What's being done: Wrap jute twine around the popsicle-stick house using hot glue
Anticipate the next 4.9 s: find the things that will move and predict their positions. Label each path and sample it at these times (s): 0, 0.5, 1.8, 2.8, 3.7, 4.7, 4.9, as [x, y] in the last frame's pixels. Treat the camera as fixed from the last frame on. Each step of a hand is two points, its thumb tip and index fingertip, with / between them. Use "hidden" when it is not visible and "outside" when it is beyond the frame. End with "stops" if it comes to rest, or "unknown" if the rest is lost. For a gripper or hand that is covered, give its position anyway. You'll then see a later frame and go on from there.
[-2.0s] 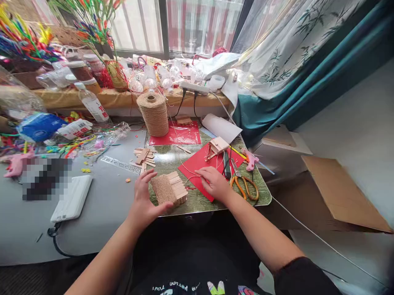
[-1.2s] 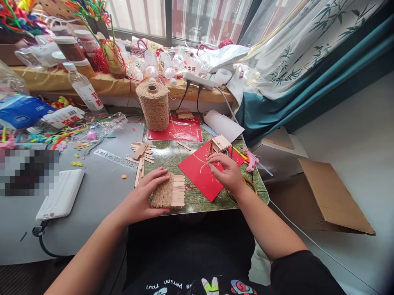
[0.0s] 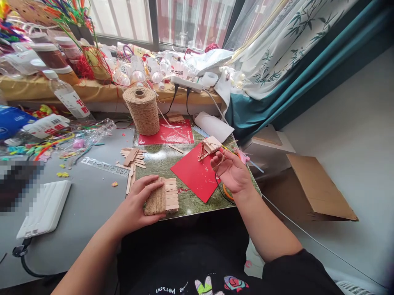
strand of jute twine: [220, 156] [262, 159] [230, 185] [197, 169] [202, 171] [207, 188] [207, 192]
left hand: [162, 211]/[163, 184] [162, 211]/[163, 183] [186, 168]/[177, 169] [147, 103]/[137, 98] [157, 109]/[142, 92] [161, 104]/[144, 91] [159, 110]/[148, 94]
right hand: [225, 151]/[223, 151] [279, 157]/[281, 158] [310, 180]/[293, 184] [213, 197]/[209, 201] [229, 203]/[223, 209] unknown

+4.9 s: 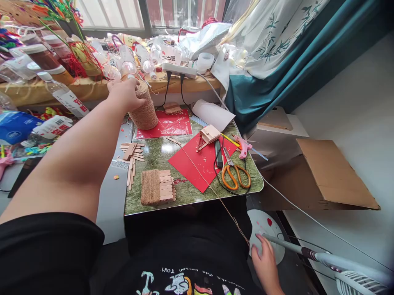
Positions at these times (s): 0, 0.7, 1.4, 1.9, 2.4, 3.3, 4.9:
strand of jute twine: [206, 182] [185, 157] [211, 169] [221, 186] [213, 189] [172, 142] [216, 184]
left hand: [150, 102]/[138, 85] [156, 101]/[144, 83] [156, 93]/[134, 82] [156, 94]/[131, 77] [156, 97]/[140, 83] [152, 99]/[143, 82] [150, 95]/[130, 77]

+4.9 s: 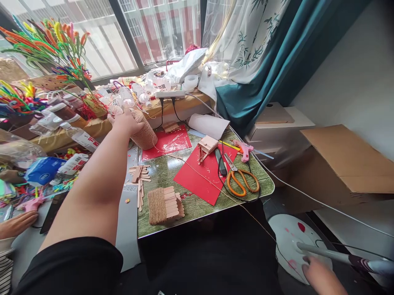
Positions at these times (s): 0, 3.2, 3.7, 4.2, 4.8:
strand of jute twine: [225, 193] [174, 146] [195, 162] [238, 149] [214, 158]
spool of jute twine: [142, 131] hidden [141, 135] [138, 134] [133, 128]

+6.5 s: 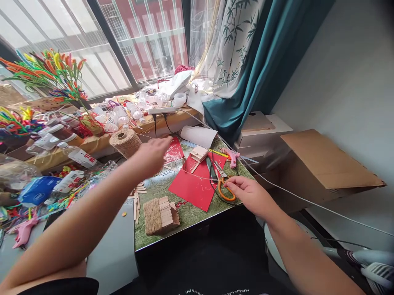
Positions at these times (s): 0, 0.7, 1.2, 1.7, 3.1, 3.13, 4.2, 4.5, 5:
twine-wrapped popsicle-stick house: [161, 216] [161, 216] [161, 216] [161, 216] [161, 216] [161, 216] [169, 222] [172, 221] [170, 216]
strand of jute twine: [194, 175] [190, 190] [167, 179] [162, 186] [182, 181] [184, 182] [173, 187] [178, 184] [178, 182]
left hand: [172, 162]/[173, 144] [185, 179]/[188, 160] [152, 149]/[150, 143] [181, 163]/[182, 164] [159, 164]/[157, 154] [161, 167]/[159, 155] [165, 235]/[148, 213] [168, 236]/[153, 210] [167, 231]/[156, 207]
right hand: [226, 184]/[224, 189] [221, 185]/[222, 193] [228, 187]/[228, 194] [213, 185]/[213, 190] [240, 192]/[231, 182] [237, 192]/[228, 179] [168, 238]/[176, 250] [171, 238]/[176, 252] [171, 234]/[179, 239]

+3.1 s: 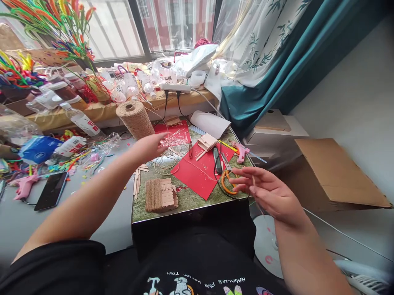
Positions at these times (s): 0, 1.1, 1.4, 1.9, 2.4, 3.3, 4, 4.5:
twine-wrapped popsicle-stick house: [161, 195] [166, 203] [169, 202] [167, 197] [168, 196] [169, 195] stops
strand of jute twine: [194, 166] [179, 169] [184, 168] [184, 166] [181, 165] [183, 165] stops
left hand: [167, 148]/[167, 134] [165, 214]/[152, 190] [168, 215]/[156, 189] [166, 210]/[158, 186] [169, 206]/[156, 184] [169, 208]/[165, 183] [171, 208]/[164, 184] [171, 201]/[165, 185]
right hand: [251, 185]/[242, 171] [169, 218]/[175, 230] [171, 218]/[174, 230] [171, 214]/[178, 220] [174, 207]/[168, 193] [178, 207]/[168, 193] [178, 214]/[169, 200] [181, 217]/[171, 208]

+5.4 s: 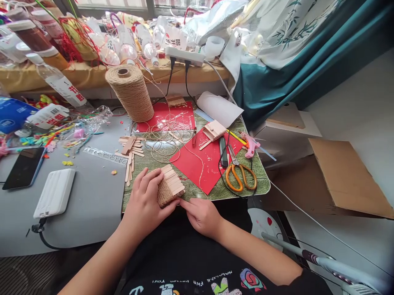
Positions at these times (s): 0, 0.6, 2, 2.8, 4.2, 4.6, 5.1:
twine-wrapped popsicle-stick house: [169, 186] [160, 185] [159, 188] hidden [157, 187] [158, 186] [165, 190]
strand of jute twine: [198, 159] [197, 157] [192, 160] [188, 164] [193, 158] [195, 156] [211, 183]
left hand: [174, 198]/[166, 175] [152, 177]/[153, 169] [146, 173]/[158, 172] unknown
right hand: [188, 209]/[176, 200] [183, 201]/[167, 192] [192, 198]/[183, 195] [186, 205]/[187, 203] [190, 186]/[188, 185] [209, 184]/[209, 190] [234, 169]/[231, 168]

